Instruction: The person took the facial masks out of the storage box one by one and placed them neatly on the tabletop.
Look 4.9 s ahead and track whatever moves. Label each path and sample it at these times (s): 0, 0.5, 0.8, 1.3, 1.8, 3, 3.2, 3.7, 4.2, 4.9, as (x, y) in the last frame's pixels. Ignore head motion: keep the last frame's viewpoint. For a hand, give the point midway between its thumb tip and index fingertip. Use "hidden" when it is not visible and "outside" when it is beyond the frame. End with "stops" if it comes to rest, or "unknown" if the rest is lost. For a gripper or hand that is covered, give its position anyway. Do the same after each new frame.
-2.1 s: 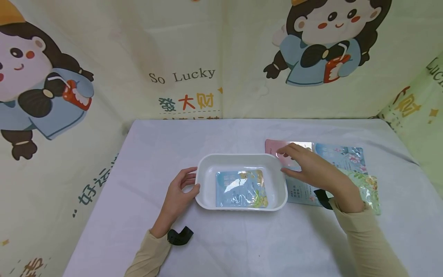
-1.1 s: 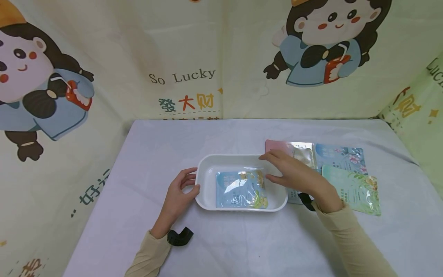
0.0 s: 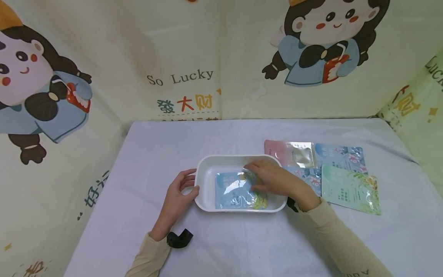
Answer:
light blue facial mask packet with yellow flowers: (240, 190) (240, 191) (241, 191) (241, 191) (240, 190) (247, 184) (250, 181) (257, 175) (262, 171) (274, 169)
right hand: (248, 181) (248, 185) (248, 186) (248, 181) (247, 179) (256, 172) (260, 170) (270, 164) (277, 160) (291, 159)

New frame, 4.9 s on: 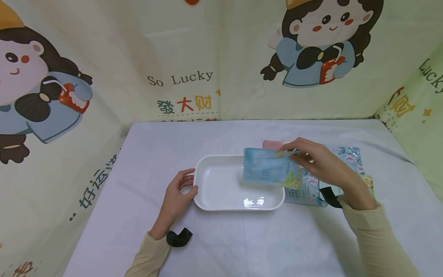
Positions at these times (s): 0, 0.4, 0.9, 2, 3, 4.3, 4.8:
light blue facial mask packet with yellow flowers: (272, 167) (281, 168) (290, 169) (311, 179) (321, 193) (316, 209) (313, 217)
right hand: (288, 158) (299, 158) (309, 160) (330, 169) (337, 181) (325, 194) (319, 203)

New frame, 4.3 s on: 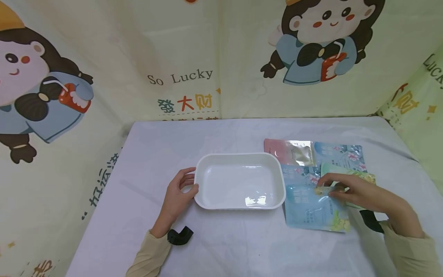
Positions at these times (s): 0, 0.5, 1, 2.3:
light blue facial mask packet with yellow flowers: (316, 208) (313, 216) (311, 221) (313, 223)
left hand: (196, 178) (196, 177) (195, 176) (198, 160)
right hand: (326, 193) (320, 201) (318, 206) (300, 166)

